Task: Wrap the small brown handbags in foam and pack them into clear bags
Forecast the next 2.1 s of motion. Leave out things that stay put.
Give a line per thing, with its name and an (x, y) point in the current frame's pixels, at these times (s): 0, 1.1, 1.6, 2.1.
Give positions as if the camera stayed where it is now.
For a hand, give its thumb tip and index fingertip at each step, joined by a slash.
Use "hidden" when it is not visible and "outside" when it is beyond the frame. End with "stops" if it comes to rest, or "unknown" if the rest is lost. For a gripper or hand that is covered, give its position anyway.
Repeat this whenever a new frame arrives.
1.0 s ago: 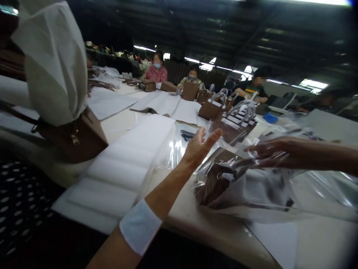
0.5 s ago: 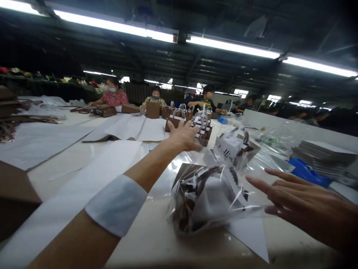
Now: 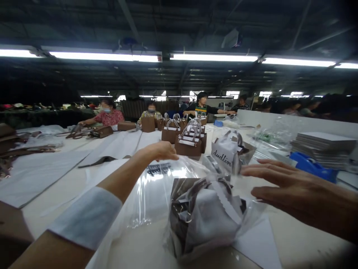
brown handbag packed in clear printed bag: (206, 215) (229, 213) (227, 206) (213, 217)
left hand: (178, 160)/(175, 160) (189, 173)/(181, 177) (183, 151)/(174, 157) (175, 166)/(172, 171)
right hand: (269, 192)/(258, 203) (239, 161)/(249, 161) (240, 149)/(255, 150) unknown

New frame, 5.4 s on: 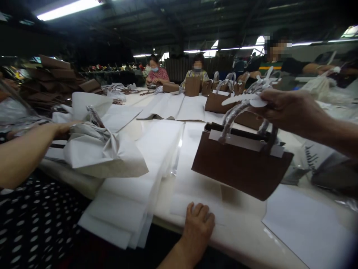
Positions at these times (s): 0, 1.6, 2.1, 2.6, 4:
small brown handbag with wrapped handles: (242, 161) (196, 157) stops
white foam sheet: (197, 168) (199, 143) (198, 103) (198, 97) (213, 176)
right hand: (254, 106)/(261, 108) (206, 123)/(206, 125) (191, 91)/(184, 94) (198, 107)/(196, 110) (215, 132)/(212, 140)

